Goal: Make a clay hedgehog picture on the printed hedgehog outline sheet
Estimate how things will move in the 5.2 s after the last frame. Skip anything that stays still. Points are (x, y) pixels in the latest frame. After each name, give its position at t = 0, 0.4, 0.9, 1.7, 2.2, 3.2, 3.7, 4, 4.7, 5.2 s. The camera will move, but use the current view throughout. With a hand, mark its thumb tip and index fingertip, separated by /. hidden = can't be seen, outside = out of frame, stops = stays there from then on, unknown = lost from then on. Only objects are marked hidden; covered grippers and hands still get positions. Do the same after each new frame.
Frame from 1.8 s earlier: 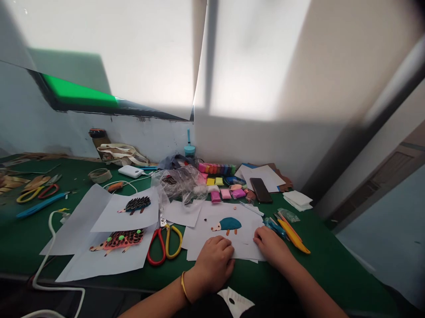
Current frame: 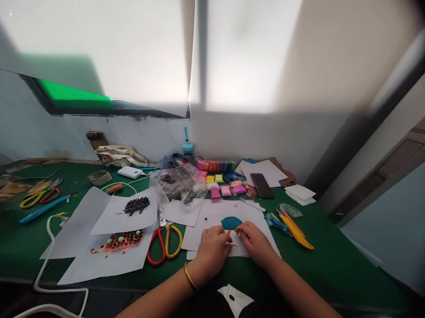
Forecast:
left hand: (228, 242)/(231, 243) (233, 245)/(232, 249) (224, 249)/(225, 248) (228, 245)/(229, 244) (230, 241)/(231, 242) (221, 233)/(221, 234) (221, 234)/(222, 236) (220, 235)/(222, 236) (220, 236)/(224, 237) (223, 236)/(222, 240)
right hand: (241, 232)/(235, 235) (246, 228)/(239, 226) (247, 238)/(236, 233) (249, 237)/(238, 228) (248, 239)/(241, 241) (238, 241)/(226, 234) stops

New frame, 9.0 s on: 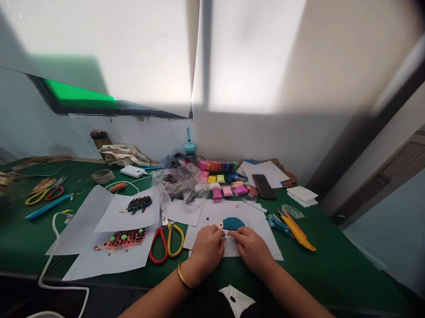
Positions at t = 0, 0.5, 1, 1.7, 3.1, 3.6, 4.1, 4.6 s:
left hand: (219, 241)/(224, 239) (222, 243)/(226, 244) (215, 238)/(222, 237) (210, 238)/(217, 237) (237, 263)/(241, 253) stops
right hand: (240, 242)/(228, 233) (243, 240)/(230, 231) (238, 245)/(226, 235) (222, 229)/(222, 233) (259, 230)/(250, 224) (258, 233)/(250, 228) stops

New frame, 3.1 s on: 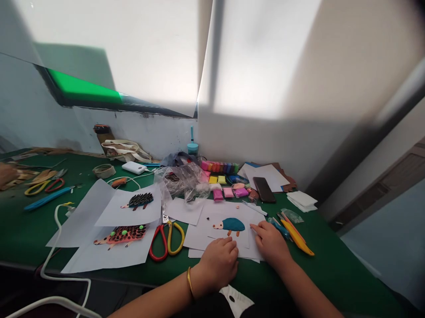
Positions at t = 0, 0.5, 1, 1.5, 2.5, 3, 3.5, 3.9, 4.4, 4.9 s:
left hand: (237, 263)/(240, 253) (237, 264)/(240, 254) (237, 264)/(240, 254) (237, 263)/(239, 255) (235, 262)/(240, 256) (234, 262)/(239, 254) (235, 262)/(238, 254) (234, 261)/(237, 255) (234, 261)/(236, 256) (232, 254)/(232, 258)
right hand: (259, 232)/(250, 226) (258, 235)/(250, 230) (258, 234)/(251, 230) (259, 234)/(251, 232) (256, 229)/(253, 229) (256, 229)/(254, 232) (254, 227)/(250, 230) (255, 229)/(253, 232) (244, 235)/(241, 238) (240, 236)/(236, 239)

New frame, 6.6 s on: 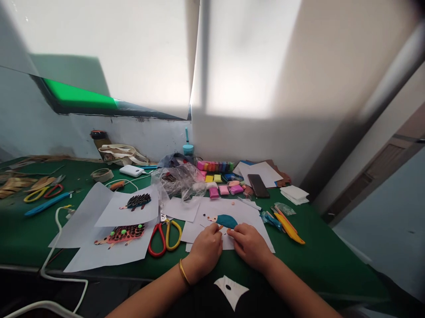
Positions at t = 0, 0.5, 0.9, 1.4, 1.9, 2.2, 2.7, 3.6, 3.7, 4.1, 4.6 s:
left hand: (220, 238)/(222, 242) (220, 240)/(222, 245) (220, 241)/(221, 246) (220, 241)/(221, 245) (220, 241)/(221, 245) (220, 241)/(221, 244) (219, 242)/(220, 245) (219, 242)/(220, 245) (219, 242)/(220, 245) (220, 242)/(221, 244) (221, 243)/(226, 230)

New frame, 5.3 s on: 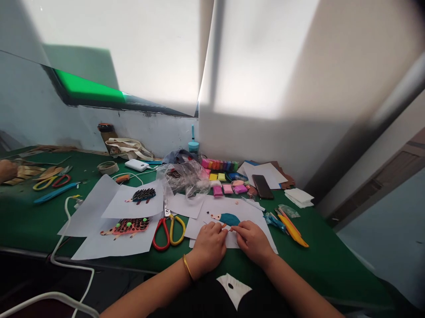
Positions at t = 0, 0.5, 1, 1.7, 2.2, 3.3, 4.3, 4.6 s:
left hand: (225, 241)/(230, 232) (226, 241)/(229, 236) (225, 240)/(229, 233) (222, 239)/(222, 242) stops

